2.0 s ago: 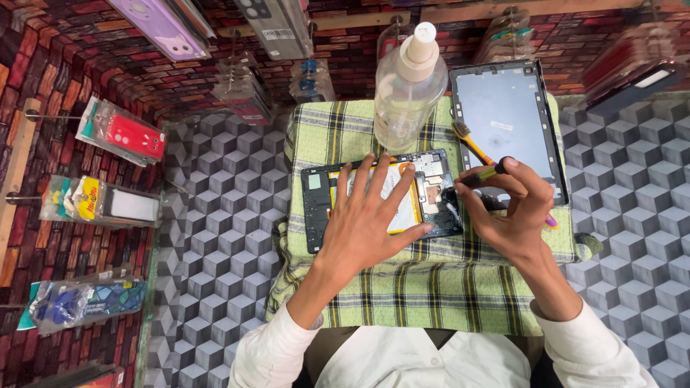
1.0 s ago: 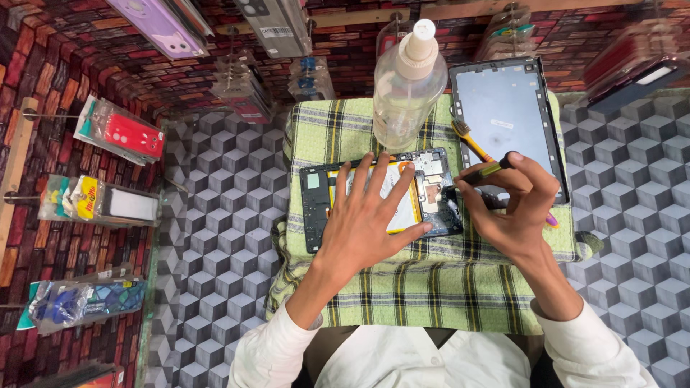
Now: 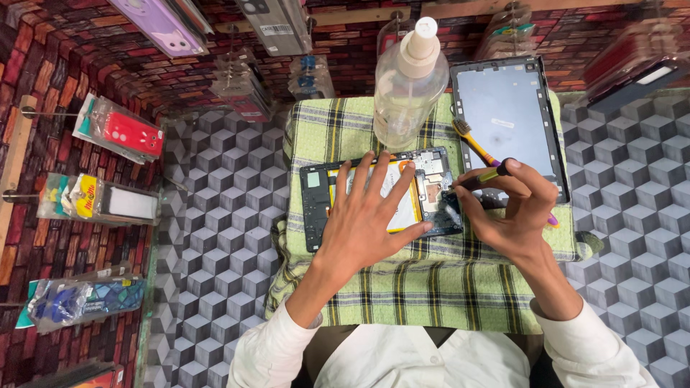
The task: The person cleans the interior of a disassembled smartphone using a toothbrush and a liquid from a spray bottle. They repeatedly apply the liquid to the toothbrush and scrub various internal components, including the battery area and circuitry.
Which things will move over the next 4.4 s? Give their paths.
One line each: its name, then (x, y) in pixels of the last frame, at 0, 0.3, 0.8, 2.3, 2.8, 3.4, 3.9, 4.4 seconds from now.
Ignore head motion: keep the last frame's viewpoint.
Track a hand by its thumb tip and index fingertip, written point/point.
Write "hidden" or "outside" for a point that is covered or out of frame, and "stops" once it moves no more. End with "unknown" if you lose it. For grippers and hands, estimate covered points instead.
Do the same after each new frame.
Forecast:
left hand: (430, 227)/(409, 164) (430, 228)/(409, 163) (429, 227)/(409, 162) (430, 227)/(409, 162) (431, 228)/(409, 164) (419, 239)/(419, 210) stops

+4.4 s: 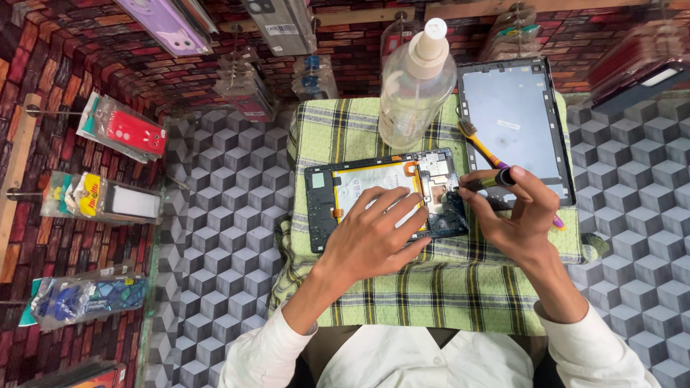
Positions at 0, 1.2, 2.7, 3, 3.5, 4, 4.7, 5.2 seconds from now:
black and yellow precision screwdriver: (483, 183) (486, 184) (490, 187) (489, 184) (486, 182) (485, 181) (481, 180) (472, 173)
left hand: (423, 242)/(419, 214) (429, 241)/(421, 191) stops
right hand: (467, 190)/(514, 171) (470, 189)/(518, 173) (466, 191)/(521, 180) (469, 189)/(520, 173) (465, 188)/(515, 172) (466, 187)/(516, 172) (465, 189)/(511, 169) (462, 186)/(508, 157)

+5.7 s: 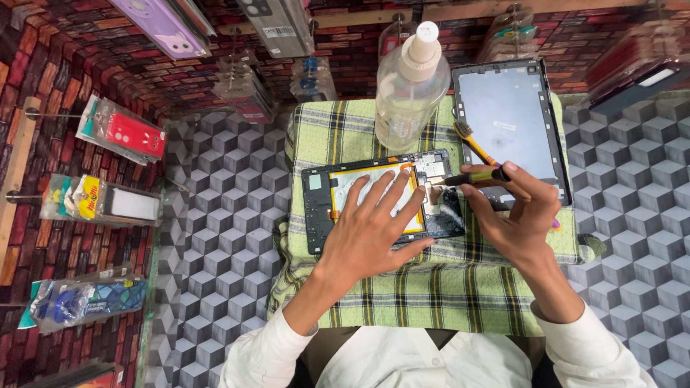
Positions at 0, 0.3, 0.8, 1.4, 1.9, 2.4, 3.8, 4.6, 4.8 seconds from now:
right hand: (465, 188)/(508, 163) (470, 189)/(514, 174) (473, 190)/(517, 181) (468, 191)/(513, 171) (467, 190)/(514, 179) stops

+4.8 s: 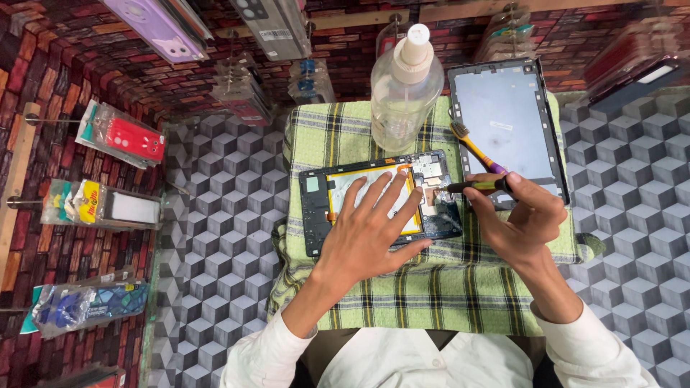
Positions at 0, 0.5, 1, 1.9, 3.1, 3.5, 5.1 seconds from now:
right hand: (472, 188)/(513, 178) (460, 197)/(504, 178) (465, 194)/(508, 179) stops

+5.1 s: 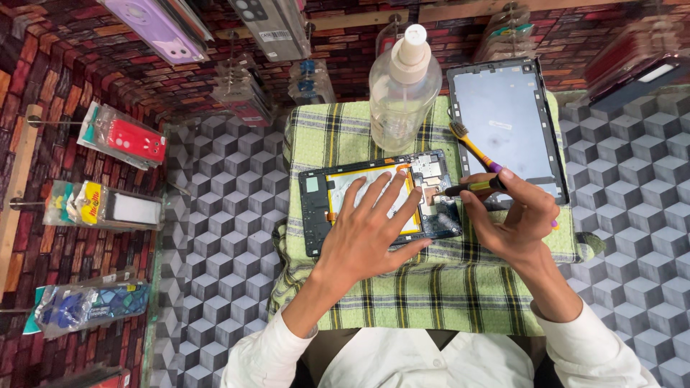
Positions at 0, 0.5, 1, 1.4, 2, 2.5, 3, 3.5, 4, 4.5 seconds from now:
left hand: (427, 242)/(417, 189) (427, 242)/(417, 188) (426, 242)/(416, 188) (427, 242)/(417, 188) (418, 228)/(416, 190) (422, 230)/(416, 190) (416, 227)/(415, 189) (406, 223)/(415, 188) stops
right hand: (467, 190)/(507, 171) (467, 190)/(506, 171) (466, 190)/(505, 170) (467, 191)/(506, 170) (467, 190)/(506, 169) (467, 191)/(506, 169) (466, 191)/(506, 170) (467, 191)/(508, 169) (458, 193)/(495, 159) (458, 193)/(496, 158)

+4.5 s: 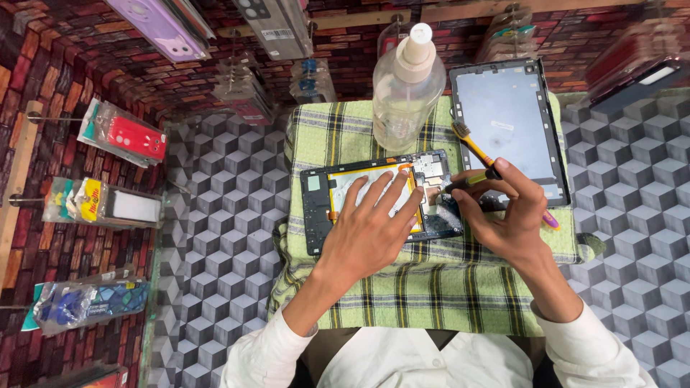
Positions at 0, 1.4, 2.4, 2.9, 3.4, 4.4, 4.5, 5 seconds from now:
black and yellow precision screwdriver: (471, 180) (495, 172) (488, 174) (484, 173) (481, 171) (485, 168) stops
left hand: (409, 223)/(417, 188) (413, 223)/(417, 188) (415, 223)/(417, 188) (413, 223)/(417, 188) (412, 223)/(416, 188) (437, 387)/(466, 336) (431, 362)/(455, 322) (420, 361)/(440, 336)
right hand: (459, 192)/(498, 157) (473, 177)/(528, 153) (469, 180)/(519, 158) (466, 179)/(514, 156) (459, 182)/(510, 152) (461, 181)/(516, 146) stops

